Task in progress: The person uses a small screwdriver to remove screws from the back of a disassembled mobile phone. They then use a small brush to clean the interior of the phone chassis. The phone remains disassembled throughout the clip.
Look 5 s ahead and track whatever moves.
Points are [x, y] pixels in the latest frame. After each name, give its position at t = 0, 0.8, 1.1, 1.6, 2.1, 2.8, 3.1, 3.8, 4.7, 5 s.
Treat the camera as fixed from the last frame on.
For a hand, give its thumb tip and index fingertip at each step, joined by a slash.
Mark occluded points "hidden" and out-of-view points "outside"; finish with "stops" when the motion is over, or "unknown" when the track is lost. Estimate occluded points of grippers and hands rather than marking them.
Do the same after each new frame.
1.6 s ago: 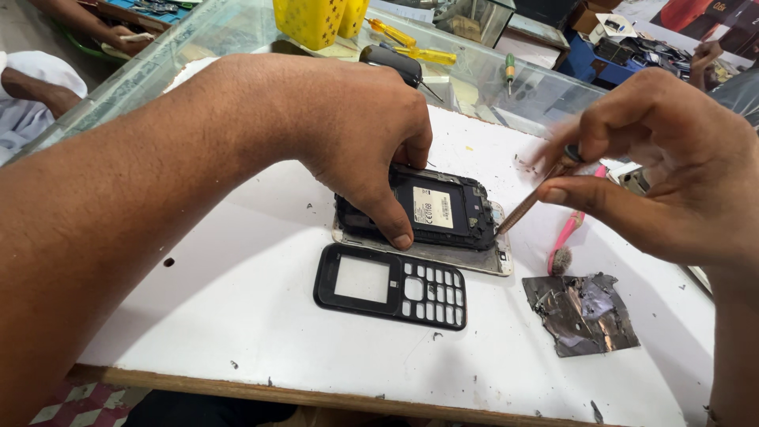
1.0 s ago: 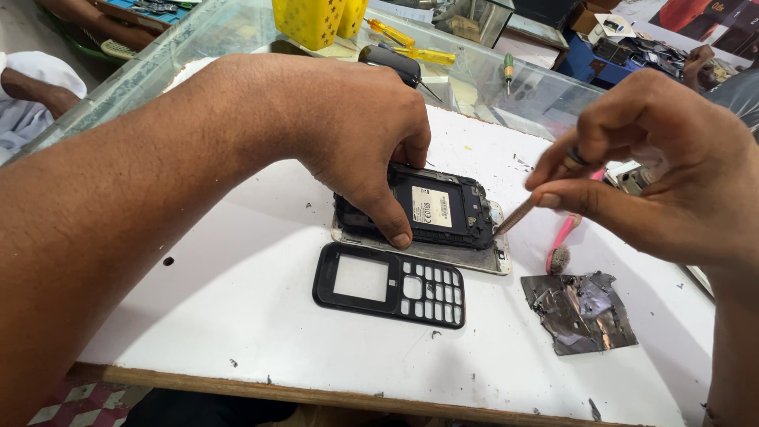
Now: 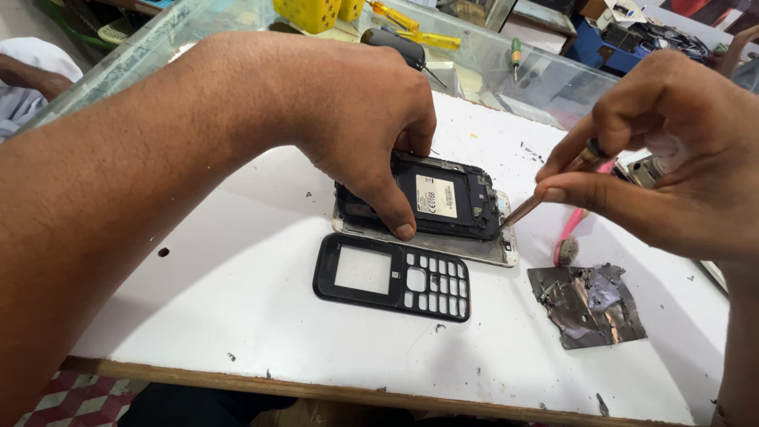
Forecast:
copper precision screwdriver: [549, 186] [548, 184] [538, 178] [540, 182] [539, 171] [543, 172] [542, 175] [535, 171] [537, 168] [575, 148]
right hand: [549, 172]/[605, 130] [550, 176]/[608, 130] [547, 176]/[594, 122] [551, 181]/[586, 126] [553, 155]/[597, 115] [571, 163]/[598, 129] [557, 171]/[585, 127] [542, 167]/[581, 106] [548, 165]/[582, 116] [580, 130]/[619, 75]

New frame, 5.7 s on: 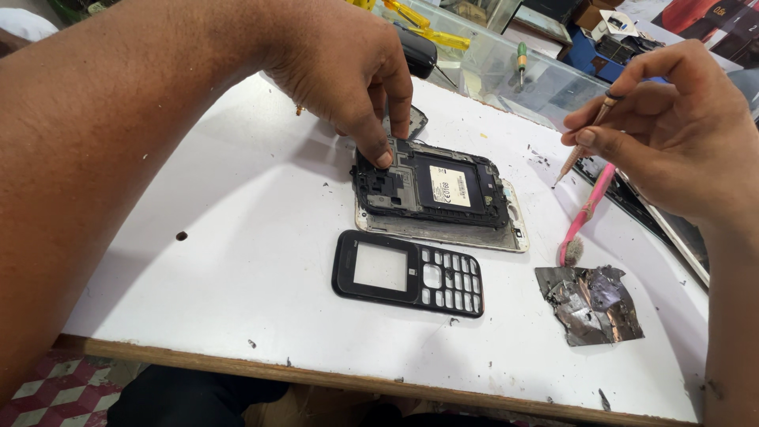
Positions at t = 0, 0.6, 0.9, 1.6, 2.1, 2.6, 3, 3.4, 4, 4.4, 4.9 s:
copper precision screwdriver: [584, 142] [593, 123] [602, 117] [602, 115] [600, 112] [605, 114] [616, 109] [618, 110] [619, 110] [615, 103] [599, 102]
disassembled smartphone chassis: [436, 192] [450, 200] [445, 208] [445, 208] [445, 208] [445, 208] [445, 208] [445, 208] [445, 208] [445, 208] [450, 193]
left hand: [378, 170]/[384, 130] [433, 140]/[441, 111] [477, 165]/[482, 147] [501, 189]/[492, 184] [492, 159]/[478, 157] [493, 165]/[489, 169] [495, 159]/[498, 167] [497, 149]/[502, 165] [497, 146]/[499, 163] [496, 148]/[499, 165] [397, 181]/[390, 110]
right hand: [590, 128]/[621, 88] [606, 110]/[658, 72] [622, 106]/[672, 54] [615, 105]/[615, 100] [609, 104]/[626, 84] [621, 111]/[650, 80] [627, 109]/[636, 99] [631, 107]/[625, 101] [629, 103]/[626, 103] [614, 112]/[629, 83] [610, 101]/[688, 45]

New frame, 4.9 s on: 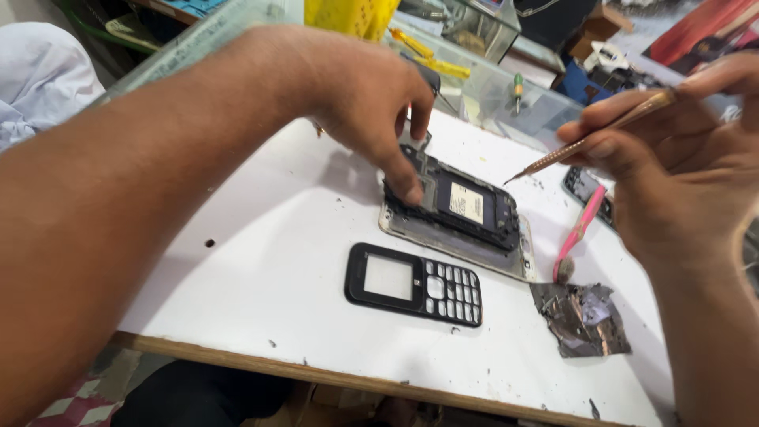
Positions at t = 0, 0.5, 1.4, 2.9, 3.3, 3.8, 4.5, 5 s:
copper precision screwdriver: [591, 139] [516, 122] [471, 174] [469, 182] [465, 188] [511, 130] [510, 130] [479, 171]
disassembled smartphone chassis: [455, 213] [454, 212] [456, 227] [462, 229] [462, 231] [458, 228] [458, 228] [465, 231]
left hand: [405, 200]/[400, 135] [399, 218]/[402, 146] [408, 202]/[384, 170] [412, 203]/[385, 167] [410, 203]/[386, 167] [413, 181]/[418, 169] [423, 181]/[417, 167] [403, 191]/[394, 167]
right hand: [600, 138]/[668, 95] [518, 110]/[574, 78] [483, 163]/[539, 121] [483, 168]/[542, 127] [480, 172]/[541, 130] [515, 129]/[572, 100] [514, 130]/[574, 102] [491, 161]/[541, 112]

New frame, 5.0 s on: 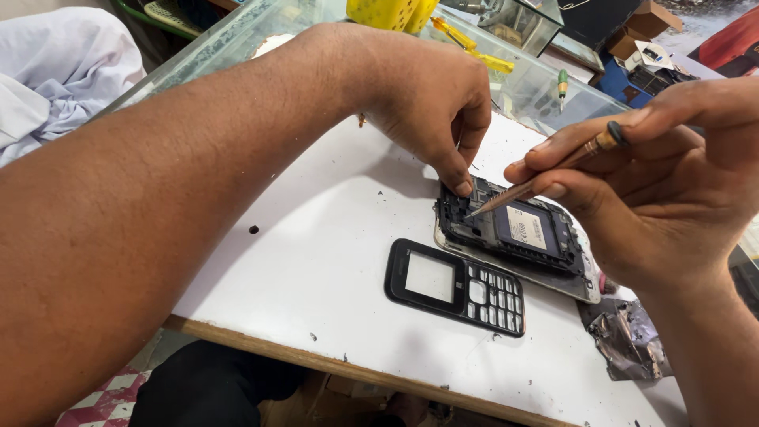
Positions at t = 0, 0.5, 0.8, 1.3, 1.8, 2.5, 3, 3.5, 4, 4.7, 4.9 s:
copper precision screwdriver: [542, 177] [530, 182] [529, 183] [529, 185] [552, 168] [583, 135] [588, 135] [588, 135] [584, 136] [540, 159] [521, 171]
left hand: [450, 191]/[440, 166] [454, 195]/[447, 166] [454, 194]/[448, 165] [456, 196]/[449, 167] [459, 181]/[469, 164] [479, 193]/[477, 181] [481, 188]/[480, 179] [484, 188]/[482, 179] [486, 186]/[485, 180] [444, 213]/[450, 158] [443, 216]/[447, 166]
right hand: [554, 167]/[622, 118] [543, 170]/[608, 127] [539, 171]/[604, 130] [539, 172]/[608, 127] [568, 161]/[628, 117] [594, 127]/[643, 99] [598, 132]/[608, 117] [594, 133]/[618, 112] [584, 138]/[629, 112] [542, 161]/[618, 110] [522, 170]/[599, 112]

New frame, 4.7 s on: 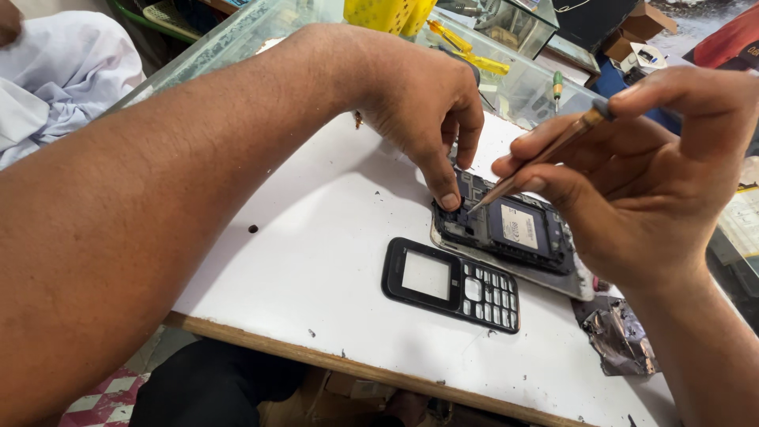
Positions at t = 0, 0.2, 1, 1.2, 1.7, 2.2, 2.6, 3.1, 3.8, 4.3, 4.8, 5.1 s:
copper precision screwdriver: [536, 160] [516, 172] [504, 181] [500, 180] [497, 189] [501, 189] [502, 187] [503, 194] [516, 193] [518, 181] [522, 197] [521, 193]
disassembled smartphone chassis: [506, 231] [508, 232] [508, 236] [508, 237] [499, 231] [501, 233] [495, 231] [502, 234] [505, 229] [505, 236] [489, 230] [487, 229]
right hand: [537, 162]/[611, 112] [518, 171]/[592, 115] [510, 179]/[587, 123] [510, 185]/[576, 130] [492, 211]/[579, 137] [503, 199]/[575, 145] [481, 199]/[571, 135] [491, 194]/[559, 125] [506, 195]/[588, 135] [504, 205]/[572, 153] [486, 199]/[582, 151] [480, 202]/[573, 145]

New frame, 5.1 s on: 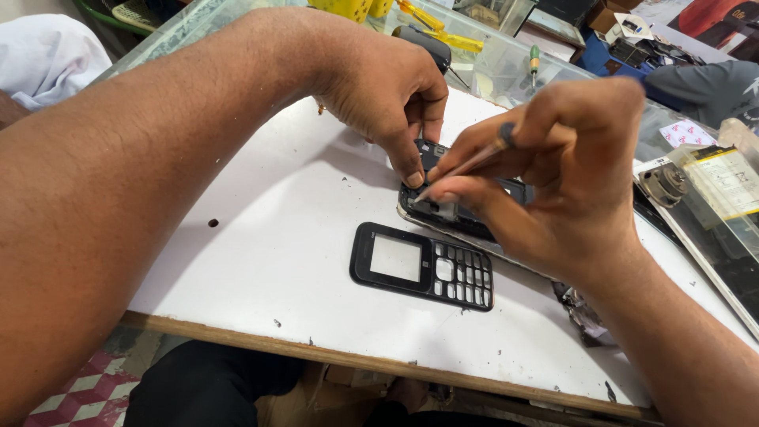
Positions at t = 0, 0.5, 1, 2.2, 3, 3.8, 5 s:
copper precision screwdriver: [464, 166] [460, 166] [679, 111] [611, 182] stops
disassembled smartphone chassis: [461, 209] [441, 201] [470, 195] [465, 176] [456, 133] [473, 120] [475, 118]
pink toothbrush: hidden hidden [602, 212] [597, 216] [593, 75] [568, 103] [601, 136]
left hand: [408, 192]/[415, 136] [410, 182]/[414, 132] [399, 166]/[416, 124] [402, 200]/[417, 113] [414, 136]/[424, 66] [425, 144]/[429, 72] [426, 134]/[428, 82]
right hand: [444, 180]/[528, 112] [432, 181]/[500, 138] [630, 91]/[659, 27] [610, 210]/[592, 193] [596, 114]/[585, 106] [579, 102]/[580, 85] [596, 135]/[592, 119]

